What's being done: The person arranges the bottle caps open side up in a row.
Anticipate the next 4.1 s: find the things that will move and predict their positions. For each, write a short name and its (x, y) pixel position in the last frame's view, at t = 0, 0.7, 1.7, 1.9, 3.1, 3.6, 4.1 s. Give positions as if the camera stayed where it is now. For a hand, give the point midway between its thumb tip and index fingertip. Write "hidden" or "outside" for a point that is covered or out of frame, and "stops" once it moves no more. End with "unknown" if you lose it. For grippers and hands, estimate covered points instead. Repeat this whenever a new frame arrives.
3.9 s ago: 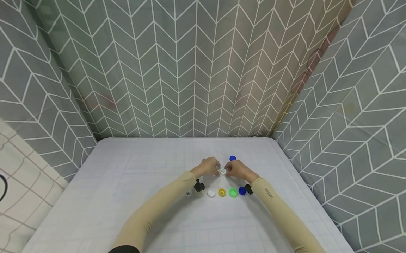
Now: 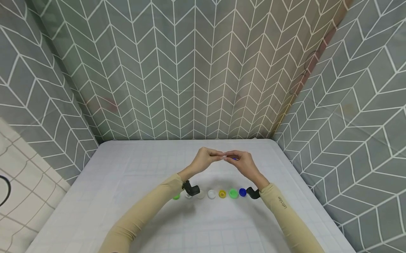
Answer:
white bottle cap: hidden (227, 160) (252, 180) (252, 181) (253, 192) stops
left hand: (223, 157) (227, 160) (252, 185) (253, 189) (247, 177) (234, 162) (229, 157)
right hand: (223, 157) (227, 162) (254, 184) (255, 188) (246, 179) (241, 162) (237, 161)

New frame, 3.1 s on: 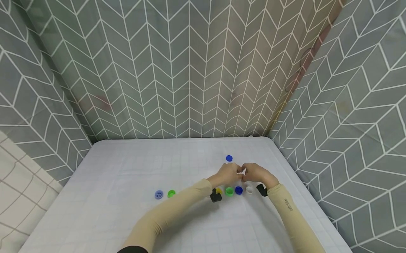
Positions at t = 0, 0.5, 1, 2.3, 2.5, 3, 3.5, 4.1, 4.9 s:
blue bottle cap: (229, 158) (229, 158) (229, 158) (224, 157) (223, 156) (219, 164) (219, 165) (220, 160) (221, 165)
left hand: (243, 176) (230, 160) (225, 156) (221, 159) (220, 158) (218, 166) (217, 169) (217, 160) (221, 164)
right hand: (242, 178) (237, 161) (233, 159) (225, 159) (223, 158) (220, 166) (220, 166) (219, 163) (220, 167)

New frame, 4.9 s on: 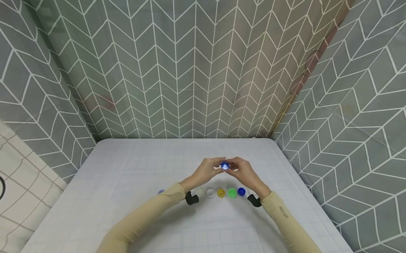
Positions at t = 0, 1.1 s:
blue bottle cap: (225, 166) (257, 180)
left hand: (225, 165) (255, 183)
right hand: (224, 168) (258, 183)

